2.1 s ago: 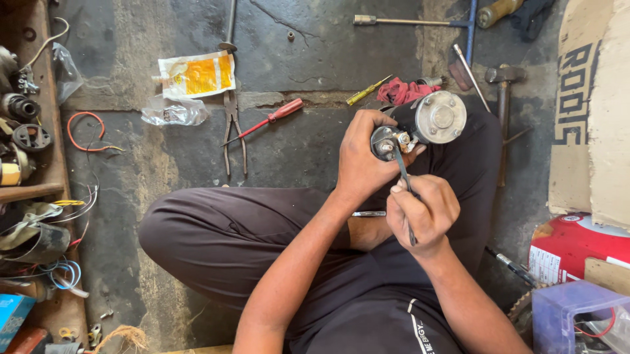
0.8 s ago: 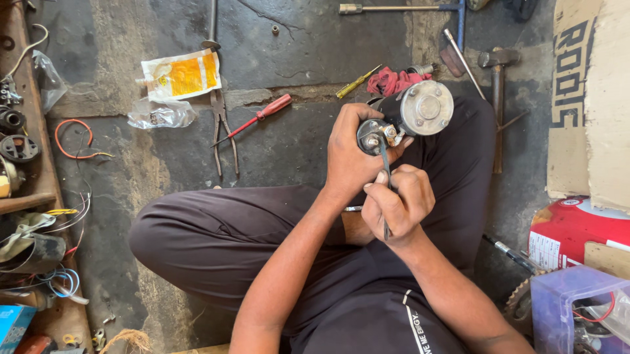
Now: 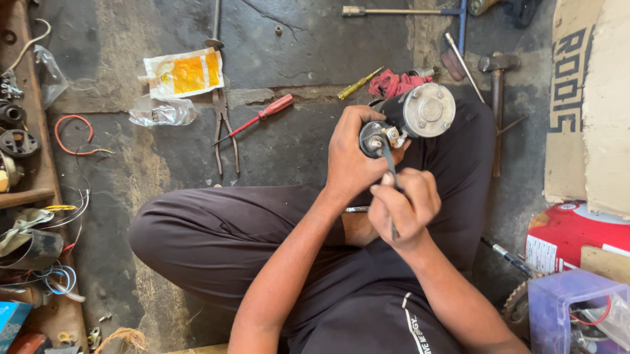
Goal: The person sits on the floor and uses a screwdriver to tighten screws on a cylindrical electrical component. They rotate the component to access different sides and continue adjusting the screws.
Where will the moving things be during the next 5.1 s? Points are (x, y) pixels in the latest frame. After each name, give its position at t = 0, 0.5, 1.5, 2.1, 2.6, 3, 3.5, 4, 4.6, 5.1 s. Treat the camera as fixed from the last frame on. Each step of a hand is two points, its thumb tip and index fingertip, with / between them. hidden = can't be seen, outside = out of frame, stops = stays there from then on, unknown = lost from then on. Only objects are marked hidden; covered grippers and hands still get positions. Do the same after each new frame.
flat blue-grey metal blade: (393, 187) (395, 190) (403, 188) (407, 190) (403, 196) (408, 190) (409, 195) (406, 194) (407, 193) (402, 194)
right hand: (384, 175)/(377, 186) (385, 176)/(378, 186) (392, 178)/(392, 187) (395, 173)/(396, 183) (393, 181)/(391, 188) (395, 172)/(408, 170) (395, 173)/(409, 178) (390, 174)/(404, 175) (393, 175)/(404, 175) (388, 174)/(394, 174)

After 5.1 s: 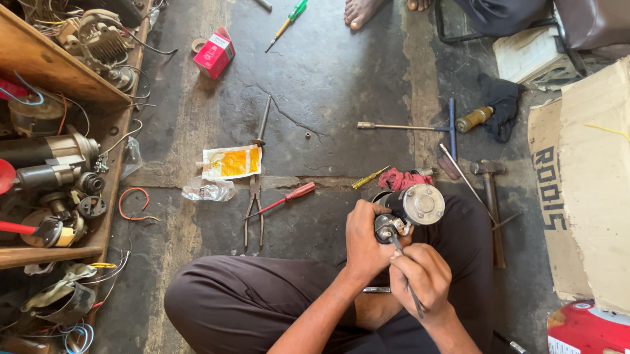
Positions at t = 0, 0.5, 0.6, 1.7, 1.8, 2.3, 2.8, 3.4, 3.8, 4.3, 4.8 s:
flat blue-grey metal blade: (408, 274) (408, 275) (411, 278) (413, 275) (411, 276) (402, 277) (412, 275) (414, 277) (411, 279) (421, 274) (420, 274)
right hand: (395, 256)/(399, 255) (395, 258)/(396, 260) (396, 261)/(396, 259) (402, 261)/(402, 262) (400, 260)/(400, 263) (393, 257)/(394, 262) (402, 263)/(402, 261) (399, 261)/(399, 259) (398, 257)/(398, 258) (404, 258)/(406, 260) (407, 262)/(407, 264)

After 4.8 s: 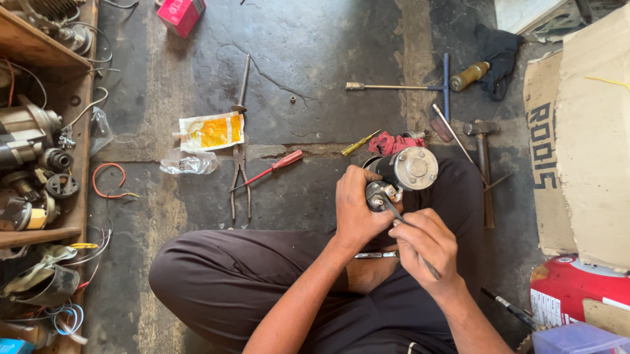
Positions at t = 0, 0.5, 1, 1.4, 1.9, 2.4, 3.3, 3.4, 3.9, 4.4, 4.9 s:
right hand: (398, 225)/(397, 227) (397, 220)/(404, 202) (390, 210)/(400, 205) (396, 217)/(402, 211) (395, 220)/(398, 210) (391, 214)/(394, 205) (391, 214)/(396, 209) (391, 214)/(396, 209) (394, 214)/(398, 207) (397, 217)/(404, 210) (396, 216)/(402, 211)

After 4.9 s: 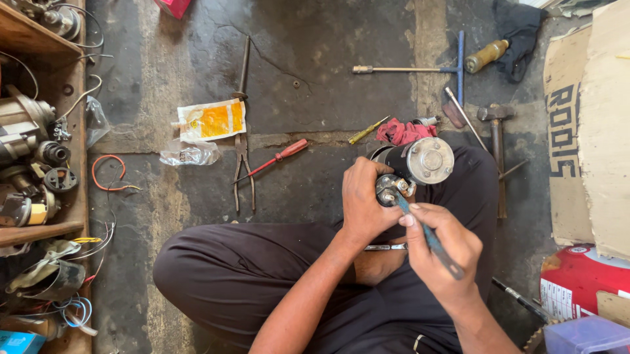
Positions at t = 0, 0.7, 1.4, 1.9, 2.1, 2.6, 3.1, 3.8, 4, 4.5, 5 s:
flat blue-grey metal blade: (429, 234) (428, 241) (442, 229) (442, 219) (443, 216) (441, 214) (442, 215) (440, 216) (440, 217) (439, 224) (448, 227)
right hand: (411, 214)/(418, 208) (409, 215)/(416, 213) (417, 222)/(427, 213) (421, 212)/(431, 208) (422, 209)/(431, 205) (421, 207)/(430, 203) (424, 207)/(431, 205) (419, 207)/(427, 208) (422, 206)/(430, 206) (419, 214)/(429, 210) (427, 217)/(438, 210)

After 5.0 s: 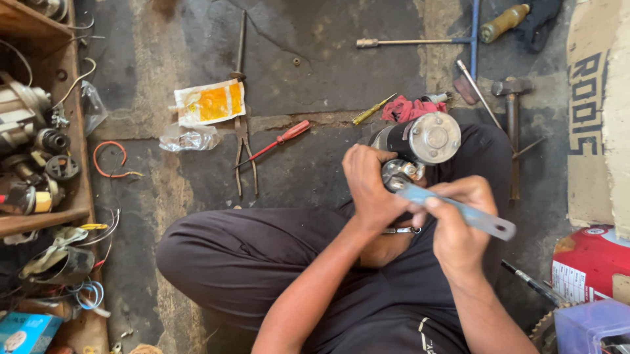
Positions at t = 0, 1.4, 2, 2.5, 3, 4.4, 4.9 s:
black and silver starter motor: (415, 148) (420, 130) (424, 143) (427, 152) stops
flat blue-grey metal blade: (456, 209) (471, 195) (494, 226) (484, 220) (475, 220) stops
left hand: (426, 181)/(390, 159) (464, 93)/(458, 117) (414, 113)/(421, 109) (417, 124)/(433, 119) (417, 124)/(429, 118) stops
right hand: (434, 199)/(445, 192) (454, 178)/(468, 172) (475, 219)/(482, 205) (461, 203)/(465, 201) (457, 197)/(462, 195) (444, 196)/(461, 204) (443, 199)/(459, 202)

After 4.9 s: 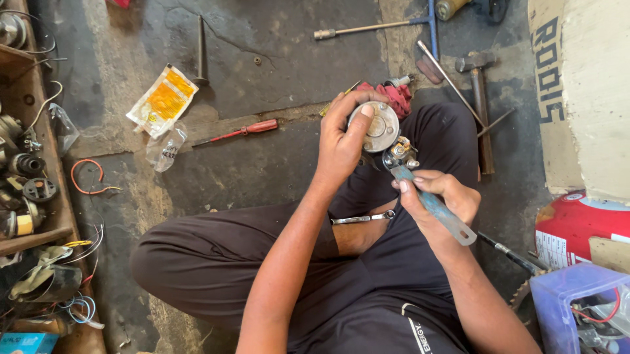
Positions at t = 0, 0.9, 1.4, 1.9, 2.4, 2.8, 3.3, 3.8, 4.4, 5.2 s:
flat blue-grey metal blade: (433, 205) (436, 208) (431, 210) (428, 205) (433, 210) (440, 206) (447, 208) (444, 208) (453, 200) (432, 216)
left hand: (368, 110)/(380, 103) (369, 109)/(380, 102) (369, 110)/(381, 104) (368, 107)/(380, 102) (368, 108)/(380, 103) (367, 109)/(379, 103) (365, 110)/(378, 105) (365, 110)/(379, 105) (367, 110)/(386, 108) (381, 110)/(400, 117)
right hand: (404, 186)/(420, 188) (405, 183)/(422, 190) (404, 183)/(422, 191) (403, 182)/(420, 189) (403, 182)/(422, 188) (409, 182)/(427, 189) (414, 185)/(431, 192) (414, 183)/(432, 192) (418, 189)/(425, 180) (400, 200)/(413, 196)

